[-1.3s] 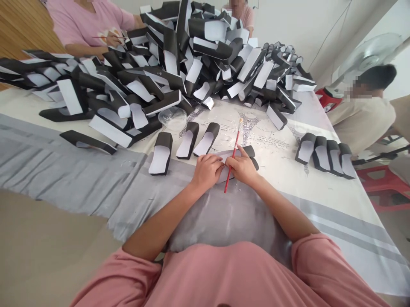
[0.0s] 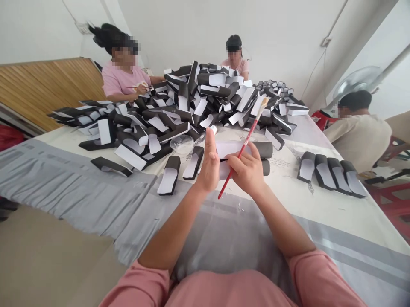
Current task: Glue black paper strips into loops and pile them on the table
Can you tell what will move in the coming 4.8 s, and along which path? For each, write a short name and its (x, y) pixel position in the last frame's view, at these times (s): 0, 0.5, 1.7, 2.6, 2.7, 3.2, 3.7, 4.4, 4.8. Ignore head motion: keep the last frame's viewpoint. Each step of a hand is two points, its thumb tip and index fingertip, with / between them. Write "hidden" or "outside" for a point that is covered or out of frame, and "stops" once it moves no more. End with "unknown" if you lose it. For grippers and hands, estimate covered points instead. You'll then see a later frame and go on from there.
red-handled glue brush: (243, 148) (254, 146) (254, 146) (249, 147) (247, 147) (246, 145) (238, 148) (233, 150) (274, 138)
glued pair of black paper shoes: (242, 159) (248, 161) (240, 152) (237, 155) (237, 155) (242, 156) (239, 159) (232, 160) (231, 155)
left hand: (214, 152)/(216, 126) (214, 152)/(219, 125) (221, 146)/(227, 133) (224, 148)/(227, 138) (223, 147)/(228, 138) (228, 154)/(228, 141) (222, 157)/(225, 158) (225, 160)/(227, 150) (225, 159)/(226, 153)
right hand: (239, 160)/(231, 168) (241, 163)/(233, 175) (239, 153)/(238, 164) (237, 153)/(237, 163) (237, 153)/(236, 164) (239, 154)/(234, 161) (235, 155)/(230, 161) (232, 157)/(226, 160) (241, 152)/(244, 153)

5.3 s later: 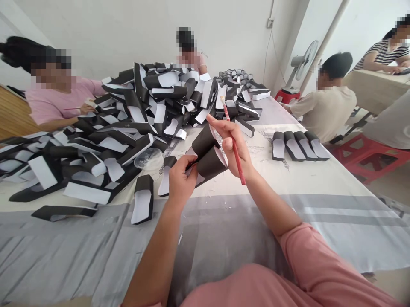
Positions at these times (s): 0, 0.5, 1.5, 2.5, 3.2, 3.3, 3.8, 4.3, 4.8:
red-handled glue brush: (233, 140) (229, 141) (213, 161) (237, 152) (219, 157) (223, 155) (218, 154) (220, 148) (201, 135)
glued pair of black paper shoes: (203, 157) (202, 156) (171, 161) (173, 154) (189, 150) (192, 150) (191, 155) (190, 155) (195, 159)
left hand: (194, 167)/(198, 162) (192, 166)/(197, 163) (174, 152)/(188, 144) (190, 159)/(187, 157) (199, 166)/(193, 153) (198, 167)/(194, 160) (184, 164)/(191, 161) (181, 162)/(189, 160) (190, 163)/(196, 168)
right hand: (222, 139)/(211, 125) (215, 141)/(204, 123) (193, 193)/(188, 169) (215, 181)/(214, 157) (208, 183)/(194, 158) (208, 181)/(194, 157) (207, 164)/(195, 129) (212, 153)/(201, 128) (197, 161)/(195, 169)

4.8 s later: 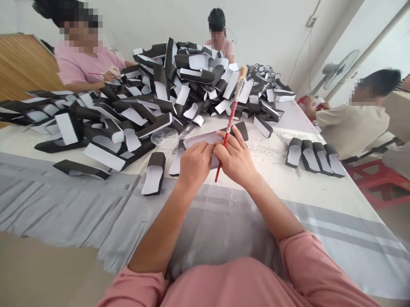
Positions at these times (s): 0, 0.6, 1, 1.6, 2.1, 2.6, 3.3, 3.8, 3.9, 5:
red-handled glue brush: (230, 125) (228, 130) (232, 131) (230, 134) (228, 136) (227, 136) (229, 140) (224, 136) (224, 136) (349, 208)
glued pair of black paper shoes: (217, 147) (219, 149) (217, 148) (220, 149) (223, 151) (225, 151) (222, 151) (218, 152) (217, 151) (342, 204)
left hand: (210, 149)/(214, 156) (211, 148)/(215, 139) (206, 147)/(212, 133) (167, 135)/(180, 109) (190, 138)/(190, 115) (188, 138)/(192, 116) (185, 137)/(191, 117) (181, 136)/(189, 116) (179, 134)/(189, 116) (158, 127)/(181, 113)
right hand: (221, 149)/(215, 156) (226, 145)/(220, 153) (232, 145)/(225, 153) (234, 150)/(226, 156) (232, 150)/(224, 159) (231, 150)/(224, 158) (223, 146)/(214, 148) (227, 149)/(216, 153) (228, 149)/(216, 152) (353, 217)/(340, 216)

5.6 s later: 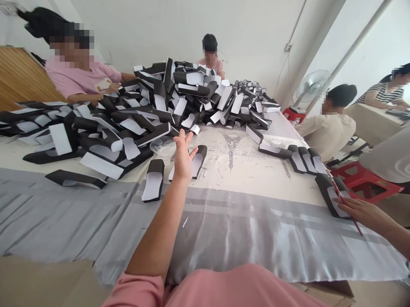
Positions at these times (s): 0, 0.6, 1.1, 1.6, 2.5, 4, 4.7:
red-handled glue brush: (343, 200) (345, 201) (352, 202) (312, 182) (260, 154) (292, 162) (234, 146)
glued pair of black paper shoes: (334, 196) (332, 195) (334, 196) (316, 185) stops
black paper shoe with white insole: (275, 149) (275, 149) (275, 149) (275, 150) (273, 151) (286, 155) (286, 155)
left hand: (168, 134)/(185, 124) (170, 135)/(184, 126) (171, 135)/(184, 127) (168, 133)/(182, 126) (162, 130)/(176, 123) (136, 128)/(154, 118) (150, 128)/(163, 124)

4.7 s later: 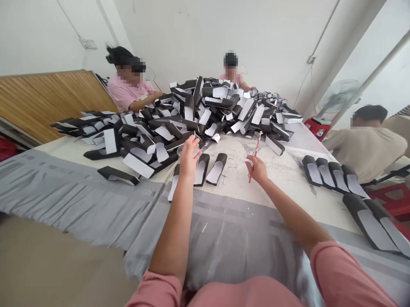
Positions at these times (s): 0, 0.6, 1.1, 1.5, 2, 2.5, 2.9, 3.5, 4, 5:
red-handled glue brush: (255, 157) (253, 159) (253, 158) (253, 159) (254, 158) (266, 158) (260, 161) (249, 163) (244, 166) (243, 167)
black paper shoe with white insole: hidden hidden (185, 124) (188, 119) (192, 112) (247, 160) (242, 167) (238, 169) (231, 172) (230, 172)
left hand: (186, 138)/(195, 134) (224, 155)/(225, 153) (183, 129)/(182, 130) unknown
right hand: (247, 162)/(246, 160) (245, 162)/(243, 161) (245, 162)/(243, 161) (245, 161)/(243, 161) (246, 160)/(245, 159) (251, 157)/(259, 149) (250, 160)/(253, 156) (243, 169)/(242, 164) (237, 172)/(236, 167) (234, 172)/(235, 168)

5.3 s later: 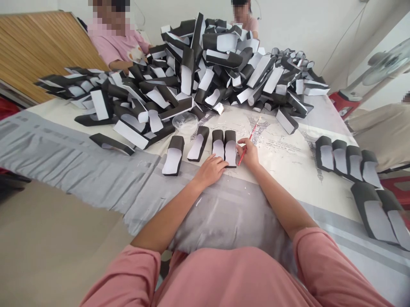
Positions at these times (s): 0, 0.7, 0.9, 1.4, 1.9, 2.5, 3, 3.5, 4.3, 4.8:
red-handled glue brush: (248, 143) (251, 142) (253, 141) (265, 135) (231, 112) (193, 109) (199, 102) (196, 108) (194, 116) (217, 109)
right hand: (237, 146)/(238, 144) (247, 139)/(244, 136) (250, 139)/(248, 133) (272, 129)/(258, 128) (217, 109)/(220, 116) (186, 112)/(189, 117) (189, 103)/(192, 109) (187, 107)/(189, 112) (191, 116)/(191, 119) (198, 102)/(210, 107)

